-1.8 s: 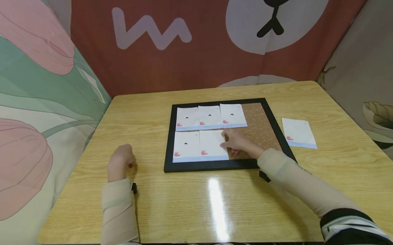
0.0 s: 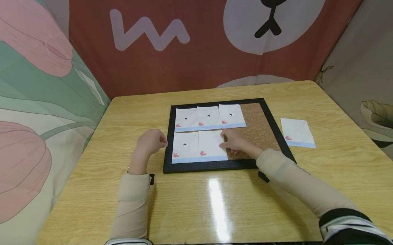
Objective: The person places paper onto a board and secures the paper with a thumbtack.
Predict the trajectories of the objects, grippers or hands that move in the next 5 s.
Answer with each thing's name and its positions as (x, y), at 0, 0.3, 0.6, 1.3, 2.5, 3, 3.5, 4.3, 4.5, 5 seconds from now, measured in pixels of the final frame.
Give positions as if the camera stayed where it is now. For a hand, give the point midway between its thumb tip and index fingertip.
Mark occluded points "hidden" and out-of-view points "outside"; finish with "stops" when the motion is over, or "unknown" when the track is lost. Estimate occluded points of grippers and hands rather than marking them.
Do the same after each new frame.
left hand: (167, 146) (180, 143) (190, 141) (210, 138) (212, 141) (213, 142) (211, 140) (212, 138) stops

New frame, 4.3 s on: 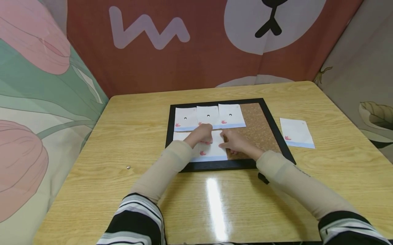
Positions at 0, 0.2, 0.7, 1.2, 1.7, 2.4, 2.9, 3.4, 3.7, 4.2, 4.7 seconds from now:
left hand: (212, 138) (212, 138) (212, 137) (212, 138) (211, 140) (202, 142) (200, 142) (198, 142) (195, 141) (171, 144) (170, 150)
right hand: (222, 142) (222, 143) (222, 143) (222, 143) (222, 143) (222, 140) (230, 133) (244, 126) (252, 124) (259, 123) (266, 122)

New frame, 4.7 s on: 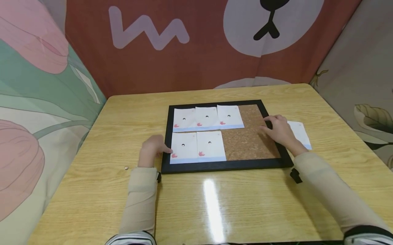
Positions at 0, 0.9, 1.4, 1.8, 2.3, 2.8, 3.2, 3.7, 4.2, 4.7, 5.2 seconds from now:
white note paper with blue stripe and pink motif: (298, 134) (298, 134) (294, 135) (294, 136) (294, 136) (295, 132) (296, 129) (298, 116) (267, 118) (251, 127) (244, 133)
right hand: (265, 123) (300, 129) (300, 135) (300, 138) (305, 137) unknown

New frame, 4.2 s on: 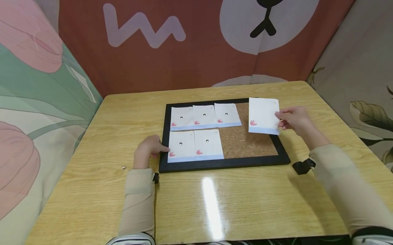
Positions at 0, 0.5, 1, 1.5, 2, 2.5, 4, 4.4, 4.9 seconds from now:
white note paper with blue stripe and pink motif: (264, 116) (249, 125) (242, 131) (238, 136) (237, 140) stops
right hand: (279, 113) (262, 121) (254, 127) (250, 131) (249, 136) (247, 139) (244, 138) (243, 142) (244, 144)

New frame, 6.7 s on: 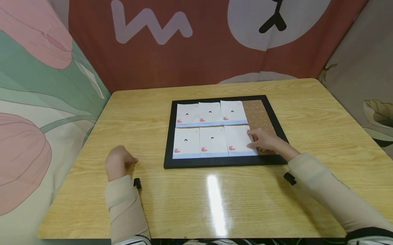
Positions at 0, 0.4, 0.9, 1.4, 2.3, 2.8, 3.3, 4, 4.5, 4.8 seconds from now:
small metal thumbtack: hidden hidden hidden hidden hidden hidden hidden (228, 129) (237, 135) (239, 137)
left hand: (134, 163) (133, 164) (132, 163) (128, 163) (128, 149) (156, 135) (182, 130) (231, 128) (239, 132) (241, 134)

